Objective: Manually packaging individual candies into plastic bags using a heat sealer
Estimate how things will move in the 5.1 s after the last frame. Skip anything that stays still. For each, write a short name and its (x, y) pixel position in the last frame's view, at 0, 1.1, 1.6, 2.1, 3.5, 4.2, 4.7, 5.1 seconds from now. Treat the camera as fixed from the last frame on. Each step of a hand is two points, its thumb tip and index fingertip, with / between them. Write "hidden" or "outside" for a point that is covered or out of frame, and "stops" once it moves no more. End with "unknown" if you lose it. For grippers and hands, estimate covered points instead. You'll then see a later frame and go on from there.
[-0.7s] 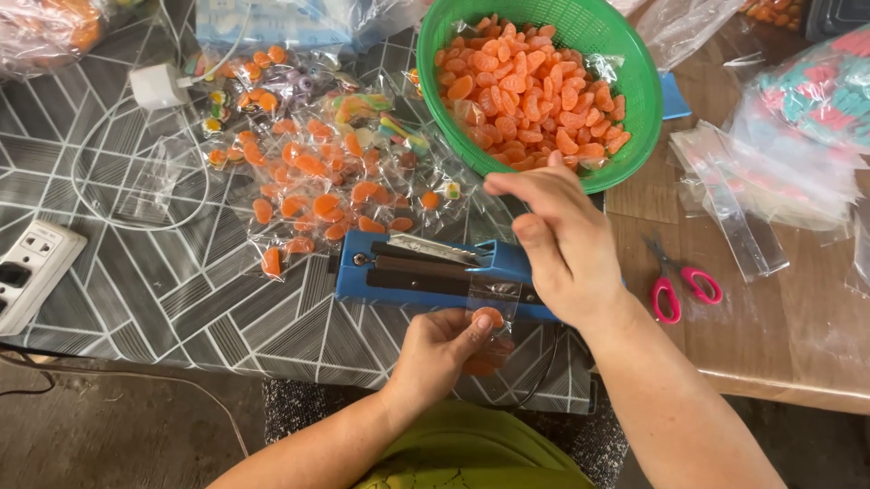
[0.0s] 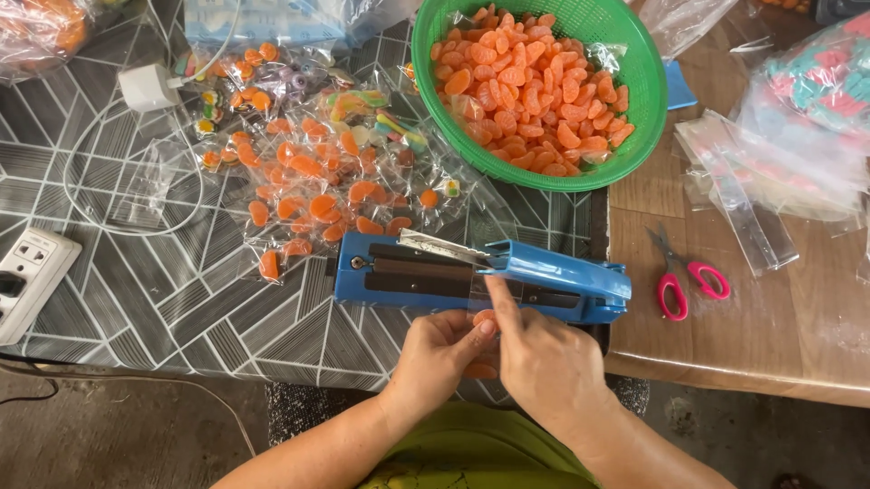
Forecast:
clear plastic sleeve with orange candies: (484, 330) (490, 326) (493, 326) (480, 336) (468, 330) (478, 341) (469, 338) (476, 358)
orange jelly candy slice: hidden hidden hidden hidden (579, 119) (489, 331) (457, 335) (484, 358)
left hand: (492, 322)/(502, 332) (493, 323)/(504, 326) (495, 321)/(504, 324) (480, 343)/(491, 336) (478, 320)/(471, 319) (497, 343)/(484, 333) (493, 364)/(491, 321) (481, 353)/(480, 344)
right hand: (500, 323)/(494, 274) (628, 234)/(618, 221) (513, 237)/(505, 235) (573, 197)/(573, 153) (583, 131)/(585, 112) (535, 338)/(492, 333) (498, 338)/(496, 330) (494, 344)/(504, 294)

